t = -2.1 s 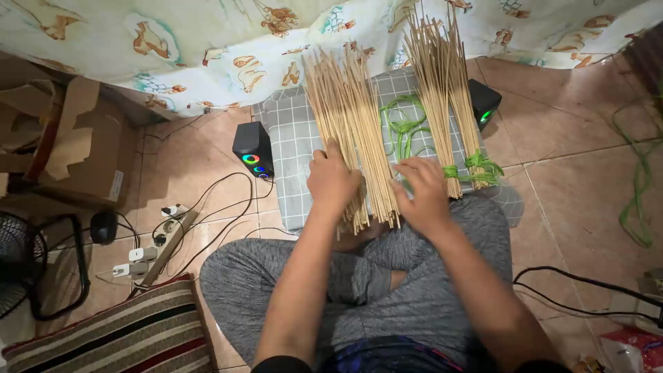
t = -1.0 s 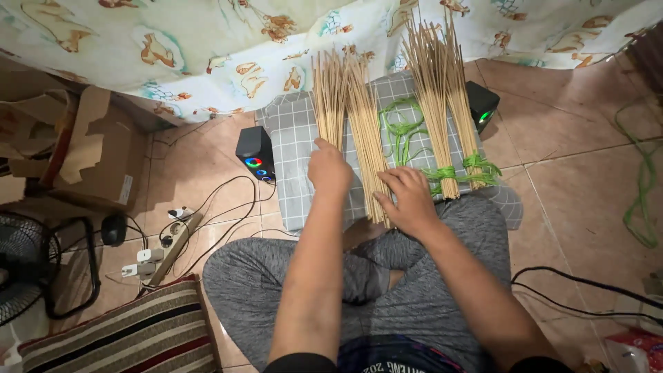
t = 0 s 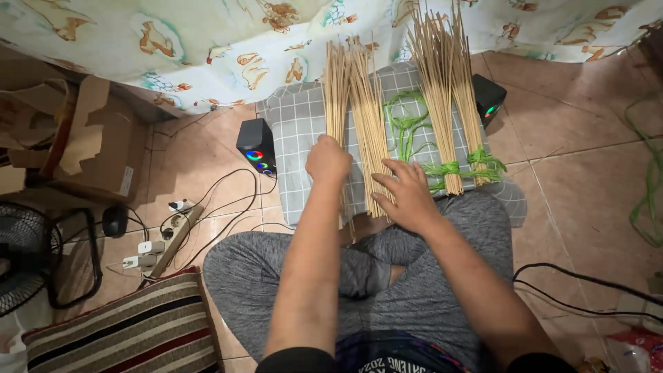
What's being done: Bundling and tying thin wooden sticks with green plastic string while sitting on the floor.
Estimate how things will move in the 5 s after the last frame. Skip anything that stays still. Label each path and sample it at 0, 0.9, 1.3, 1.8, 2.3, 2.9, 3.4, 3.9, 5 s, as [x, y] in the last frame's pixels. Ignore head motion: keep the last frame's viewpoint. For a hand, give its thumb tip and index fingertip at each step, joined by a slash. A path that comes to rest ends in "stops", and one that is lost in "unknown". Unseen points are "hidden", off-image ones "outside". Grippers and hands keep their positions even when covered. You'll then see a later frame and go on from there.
bundle of thin wooden sticks: [336, 130] [300, 110] [314, 105] [321, 106] [317, 102] [329, 102] [333, 105] [333, 105] [346, 104]
left hand: [335, 155]/[328, 149] [333, 135]/[322, 124] [326, 142]/[318, 147] [326, 146]/[320, 143] [327, 147]/[322, 149] [331, 152]/[327, 150] [336, 155]/[329, 150] [331, 159]/[326, 150] [337, 162]/[332, 151]
right hand: [373, 196]/[372, 178] [375, 185]/[377, 172] [367, 253]/[368, 243] [390, 210]/[398, 206] [393, 213]/[404, 210] [383, 219]/[395, 222] [381, 218]/[387, 210] [386, 218]/[387, 200] [381, 211]/[388, 202]

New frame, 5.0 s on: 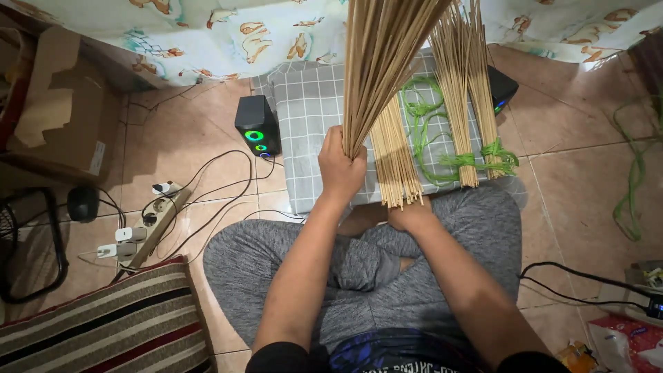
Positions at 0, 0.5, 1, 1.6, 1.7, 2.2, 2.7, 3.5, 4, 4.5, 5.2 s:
bundle of thin wooden sticks: [373, 85] [382, 85] [382, 85] [379, 85] [376, 85] [384, 77] [382, 77] [380, 79] [380, 81] [380, 82] [351, 74]
left hand: [357, 147]/[354, 135] [359, 149]/[357, 133] [360, 149]/[358, 132] [355, 147]/[356, 129] [356, 149]/[356, 129] [360, 148]/[359, 126] [360, 147]/[359, 121] [361, 145]/[360, 122] [359, 145]/[360, 125] [359, 144]/[359, 123] [357, 133]/[351, 129]
right hand: [382, 200]/[387, 191] [386, 203]/[392, 193] [388, 207]/[394, 207] [383, 203]/[390, 199] [383, 202]/[390, 198] [387, 204]/[391, 200] [414, 206]/[426, 209] [409, 205]/[424, 201] [404, 204]/[420, 202] [404, 204]/[419, 200] [410, 230]/[412, 220]

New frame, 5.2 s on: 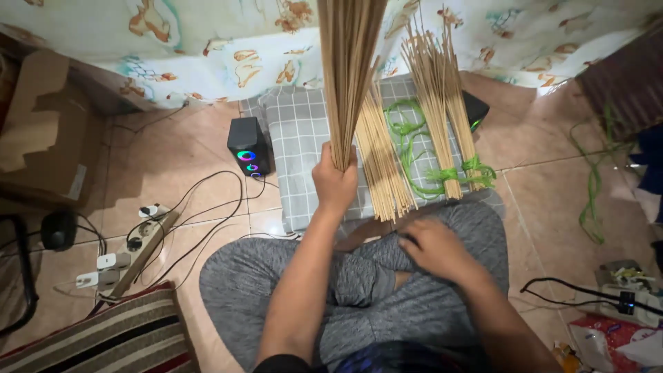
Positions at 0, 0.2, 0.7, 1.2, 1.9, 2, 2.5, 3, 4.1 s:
bundle of thin wooden sticks: [345, 95] [362, 96] [415, 108] [365, 107] [351, 108] [338, 104] [328, 94] [355, 88] [331, 87]
small bunch of thin wooden sticks: hidden hidden hidden hidden [386, 114] [400, 111] [383, 122] hidden hidden
left hand: [351, 150]/[346, 147] [369, 159]/[367, 152] [402, 215]/[408, 205] [375, 174]/[378, 170] [366, 170]/[366, 164] [360, 166]/[361, 164] [355, 147]/[351, 147] [366, 150]/[362, 152] [345, 146]/[349, 133]
right hand: [405, 242]/[405, 232] [397, 203]/[402, 178] [376, 165]/[384, 158] [371, 155]/[375, 167] [374, 146]/[369, 153] [387, 141]/[378, 148] [393, 148]/[399, 126] [386, 137]/[392, 117] [426, 188]/[428, 186]

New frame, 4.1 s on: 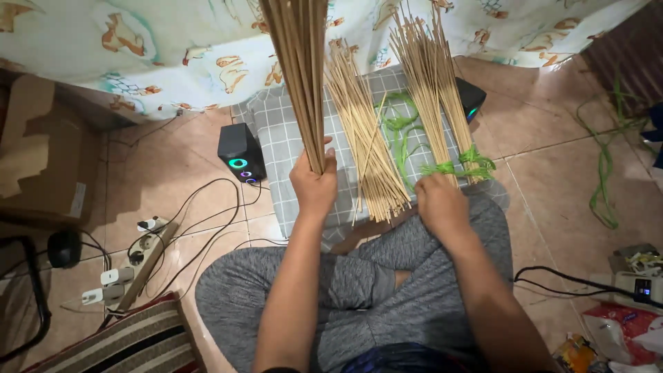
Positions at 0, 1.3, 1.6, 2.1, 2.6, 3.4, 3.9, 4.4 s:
bundle of thin wooden sticks: [307, 95] [350, 102] [304, 97] [269, 98] [177, 97] [154, 80] [310, 78] [258, 98]
green plastic string: [398, 122] [383, 167] [367, 121] [367, 146] [347, 145] [420, 146] [399, 173] [436, 214]
left hand: [326, 155]/[330, 141] [369, 169]/[370, 159] [355, 162]/[360, 165] [340, 156]/[345, 157] [331, 163]/[335, 162] [298, 154]/[299, 157] [365, 156]/[362, 169] [330, 152]/[340, 156]
right hand: [418, 191]/[420, 188] [380, 172]/[375, 170] [428, 135]/[440, 92] [379, 141]/[371, 134] [410, 117]/[398, 109] [585, 142]/[595, 129] [470, 216]/[493, 168] [379, 185]/[377, 173]

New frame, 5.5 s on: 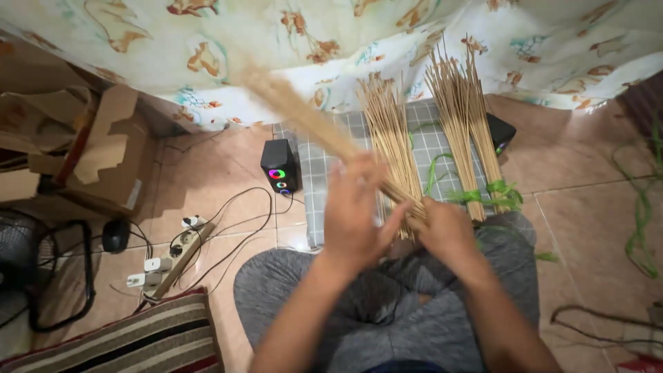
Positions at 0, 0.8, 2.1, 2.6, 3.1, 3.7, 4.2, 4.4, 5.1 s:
bundle of thin wooden sticks: [334, 141] [311, 259] [329, 254] [264, 213] [260, 216] [269, 242] [256, 224] [296, 249] [255, 238]
green plastic string: [487, 230] [464, 208] [441, 231] [457, 243] [426, 240] [439, 253] [435, 257] [430, 236] [420, 246]
left hand: [404, 203]/[380, 159] [409, 259]/[395, 250] [423, 243]/[411, 238] [408, 238]/[400, 243] [386, 227]/[385, 232] [394, 240]/[393, 242] [391, 240]/[388, 243] [392, 230]/[392, 232] [381, 232]/[380, 232]
right hand: [410, 223]/[423, 213] [454, 187]/[463, 164] [427, 234]/[441, 197] [457, 213]/[454, 210] [446, 246]/[442, 242] [432, 222]/[426, 223] [459, 244]/[450, 241] [453, 263]/[420, 242] [445, 260]/[444, 268]

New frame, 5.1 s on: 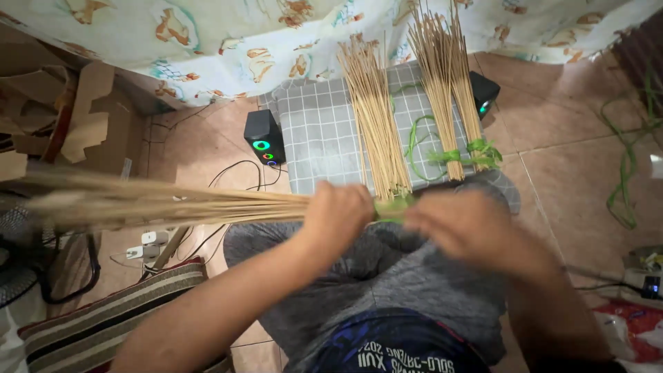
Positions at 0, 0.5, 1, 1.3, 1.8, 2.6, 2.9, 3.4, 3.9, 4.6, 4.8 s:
bundle of thin wooden sticks: [228, 206] [225, 206] [222, 230] [297, 231] [358, 260] [364, 244] [361, 241] [355, 242] [356, 235] [358, 239] [360, 241]
green plastic string: [387, 209] [383, 215] [375, 197] [397, 221] [398, 187] [392, 176] [385, 173] [379, 166] [397, 174] stops
left hand: [351, 198]/[351, 199] [346, 191]/[345, 191] [341, 183]/[340, 173] [381, 227]/[372, 223] [414, 194]/[405, 190] [388, 158]/[392, 164] [374, 153]/[378, 162] [372, 150]/[377, 152] [390, 157]/[399, 143] [379, 167]/[383, 168] [381, 174]/[385, 173]
right hand: [408, 220]/[409, 229] [418, 238]/[411, 244] [389, 227]/[386, 229] [398, 205]/[396, 209] [422, 191]/[420, 208] [407, 162]/[408, 179] [405, 164]/[402, 174] [384, 176]/[385, 164] [384, 170]/[379, 175] [390, 176]/[389, 173] [394, 172]/[391, 169]

